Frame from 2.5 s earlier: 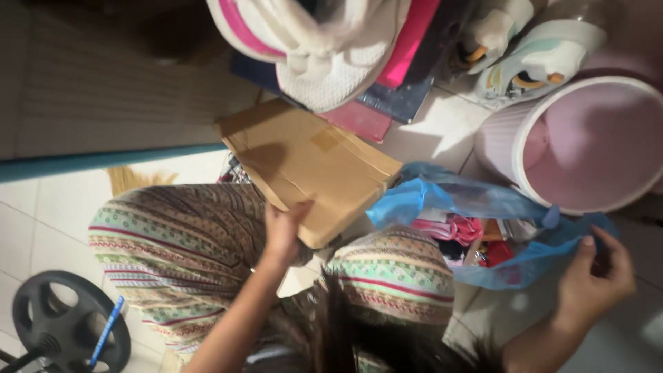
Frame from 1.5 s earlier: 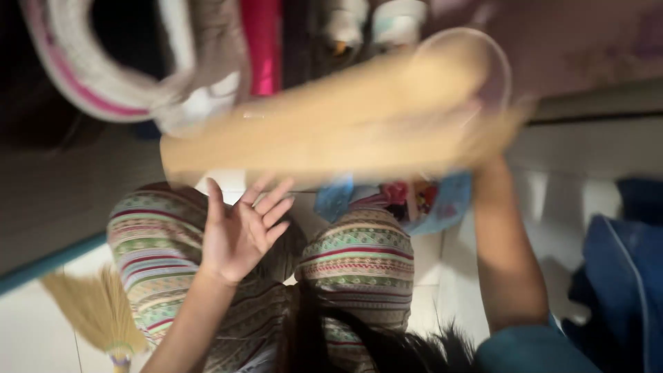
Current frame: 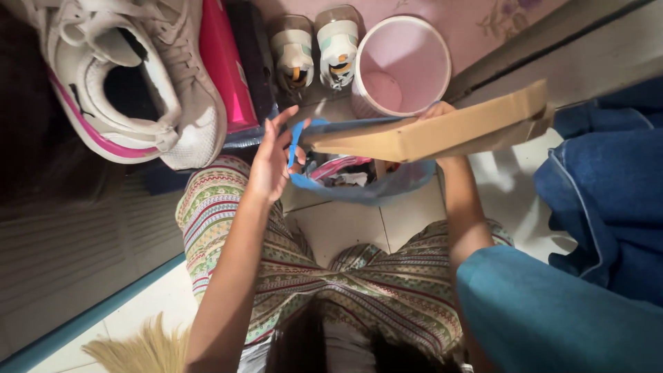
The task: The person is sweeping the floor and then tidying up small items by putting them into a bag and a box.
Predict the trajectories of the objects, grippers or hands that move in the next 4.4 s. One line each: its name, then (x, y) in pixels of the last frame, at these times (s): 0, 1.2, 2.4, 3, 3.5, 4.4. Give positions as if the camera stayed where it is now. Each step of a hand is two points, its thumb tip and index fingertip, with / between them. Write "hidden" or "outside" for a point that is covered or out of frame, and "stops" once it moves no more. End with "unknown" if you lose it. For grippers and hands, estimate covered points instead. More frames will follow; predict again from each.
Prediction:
flat brown cardboard box: (435, 130) (457, 90) (378, 154) (382, 207) (364, 202) (360, 196)
blue plastic bag of trash: (357, 164) (362, 169) (368, 184) (379, 164) (371, 155) (338, 175)
black headphones with tangled cable: (200, 265) (200, 265) (200, 265) (200, 265) (208, 268) (220, 272)
left hand: (264, 121)/(292, 108) (306, 160)/(303, 110) (279, 141)/(297, 106) (310, 147)/(319, 123) (306, 153)/(314, 137) (260, 279)/(229, 261)
right hand: (437, 115)/(436, 123) (447, 141)/(461, 115) (414, 186)/(415, 168) (435, 215)/(425, 198) (397, 230)/(385, 184) (365, 216)/(349, 174)

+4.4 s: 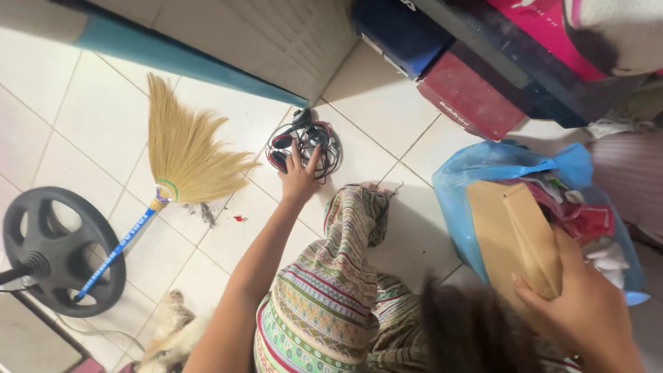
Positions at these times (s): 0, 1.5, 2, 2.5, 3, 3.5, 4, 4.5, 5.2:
flat brown cardboard box: (515, 247) (482, 289) (482, 289) (482, 289) (540, 300) (516, 326) (547, 310) (503, 300) (461, 326)
blue plastic bag of trash: (539, 212) (565, 284) (538, 263) (549, 260) (615, 292) (612, 304) (622, 277) (584, 241) (608, 333)
black headphones with tangled cable: (304, 147) (599, 292) (559, 276) (555, 263) (577, 255) (551, 271) (585, 271) (558, 242) (520, 302)
left hand: (319, 187)/(316, 146) (548, 265)/(555, 260) (497, 264)/(564, 246) (533, 222)/(541, 196) (537, 197)/(534, 197) (502, 271)/(573, 230) (544, 260)/(560, 262) (519, 265)/(527, 270) (500, 330)/(553, 284)
right hand: (515, 278)/(553, 226) (574, 366)/(563, 343) (576, 329)/(569, 327) (586, 330)/(594, 329) (638, 364)/outside (597, 368)/(608, 367) (634, 316)/(614, 296) (545, 263)/(526, 261) (522, 344)/(518, 344)

